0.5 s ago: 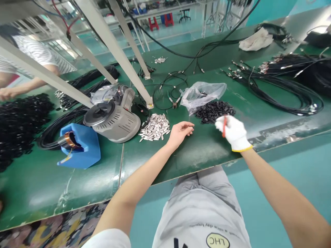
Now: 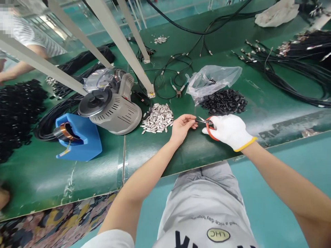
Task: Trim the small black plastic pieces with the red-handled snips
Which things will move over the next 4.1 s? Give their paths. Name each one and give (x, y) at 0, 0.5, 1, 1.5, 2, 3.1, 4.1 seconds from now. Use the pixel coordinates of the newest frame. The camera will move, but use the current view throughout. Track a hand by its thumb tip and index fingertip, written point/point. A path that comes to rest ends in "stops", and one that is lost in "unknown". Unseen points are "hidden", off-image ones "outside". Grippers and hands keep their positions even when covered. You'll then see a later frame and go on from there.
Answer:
left hand: (197, 121)/(195, 119) (197, 121)/(194, 119) (196, 120)/(192, 120) (195, 119)/(192, 119) (195, 119)/(192, 120) (198, 121)/(197, 124) (199, 123)/(199, 126)
right hand: (205, 130)/(213, 123) (202, 131)/(211, 124) (201, 132)/(210, 122) (201, 131)/(210, 123) (201, 130)/(212, 123) (200, 133)/(213, 128) (200, 134)/(214, 131)

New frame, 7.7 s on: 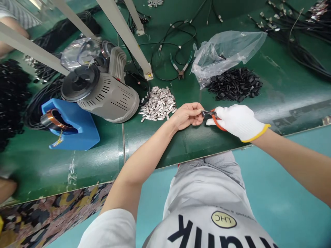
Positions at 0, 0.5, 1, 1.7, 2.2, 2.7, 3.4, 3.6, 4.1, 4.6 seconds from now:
red-handled snips: (215, 118) (216, 119) (218, 118) (217, 120) (221, 121) (219, 123) (218, 122) (218, 122) (217, 122) (212, 121)
small black plastic piece: (203, 113) (204, 114) (208, 113) (207, 111) (208, 110) (208, 107) (207, 106) (206, 105) (205, 107) (202, 108)
left hand: (205, 110)/(201, 114) (206, 111)/(205, 116) (213, 116)/(210, 114) (209, 115)/(210, 113) (210, 113)/(214, 112) (208, 108)/(214, 111) (208, 108)/(211, 107) (204, 103)/(206, 111) (206, 108)/(203, 112) (204, 109)/(202, 110)
right hand: (210, 122)/(223, 115) (212, 123)/(223, 116) (217, 118)/(228, 116) (208, 126)/(225, 129) (217, 117)/(222, 132) (218, 111)/(219, 128) (219, 110)/(219, 129) (219, 111)/(219, 130) (215, 113)/(218, 131) (208, 117)/(212, 132)

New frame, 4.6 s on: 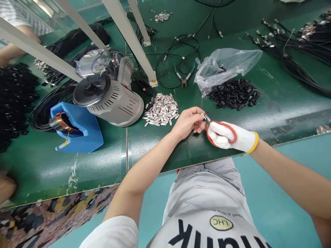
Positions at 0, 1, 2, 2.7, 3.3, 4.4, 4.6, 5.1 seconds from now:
red-handled snips: (214, 128) (217, 121) (217, 124) (206, 122) (219, 114) (225, 130) stops
small black plastic piece: (205, 116) (208, 117) (206, 114) (203, 109) (203, 108) (211, 120) stops
left hand: (206, 117)/(205, 117) (205, 119)/(205, 117) (205, 112)/(203, 118) (202, 110)/(201, 116) (202, 112)/(202, 115) (204, 120)/(207, 120) stops
right hand: (210, 124)/(214, 139) (217, 114)/(218, 131) (205, 128)/(216, 134) (207, 105)/(203, 124) (223, 100)/(218, 115) (218, 135)/(235, 136) (217, 136)/(234, 139) (218, 135)/(235, 139)

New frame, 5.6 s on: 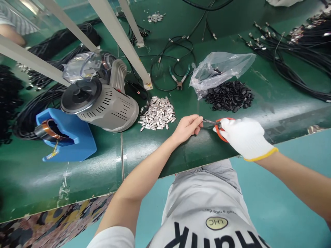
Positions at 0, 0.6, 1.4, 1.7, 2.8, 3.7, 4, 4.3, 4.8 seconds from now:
red-handled snips: (218, 127) (215, 127) (211, 125) (211, 125) (214, 123) (215, 125) (216, 126) (217, 127) (220, 133)
small black plastic piece: (203, 121) (199, 116) (198, 116) (198, 115) (200, 118) (202, 120) (202, 121) (203, 122) (204, 124)
left hand: (203, 116)/(202, 127) (200, 113)/(199, 122) (199, 113)/(199, 122) (198, 114)/(198, 122) (199, 116)/(197, 124) (203, 120)/(198, 128) (204, 121)/(198, 129) (206, 122)/(199, 130) (204, 125)/(199, 132)
right hand: (221, 128)/(229, 128) (209, 131)/(221, 127) (210, 126)/(219, 123) (210, 125)/(218, 120) (209, 129)/(222, 121) (213, 131)/(225, 123) (213, 131)/(224, 122) (214, 132)/(227, 127) (210, 139)/(221, 145)

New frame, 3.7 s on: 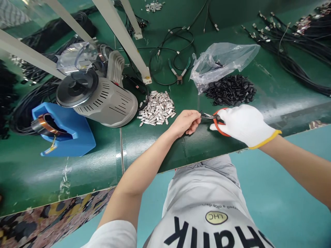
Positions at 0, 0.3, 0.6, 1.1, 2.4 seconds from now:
red-handled snips: (216, 121) (217, 122) (218, 122) (221, 128) (209, 119)
small black plastic piece: (202, 115) (203, 116) (204, 117) (204, 118) (197, 111)
left hand: (203, 115)/(198, 123) (204, 116)/(199, 124) (207, 117)/(199, 125) (204, 120)/(200, 127) (195, 111)/(195, 119)
right hand: (213, 126)/(226, 118) (214, 126)/(225, 117) (215, 127)/(228, 122) (211, 133)/(221, 140) (203, 121)/(216, 119)

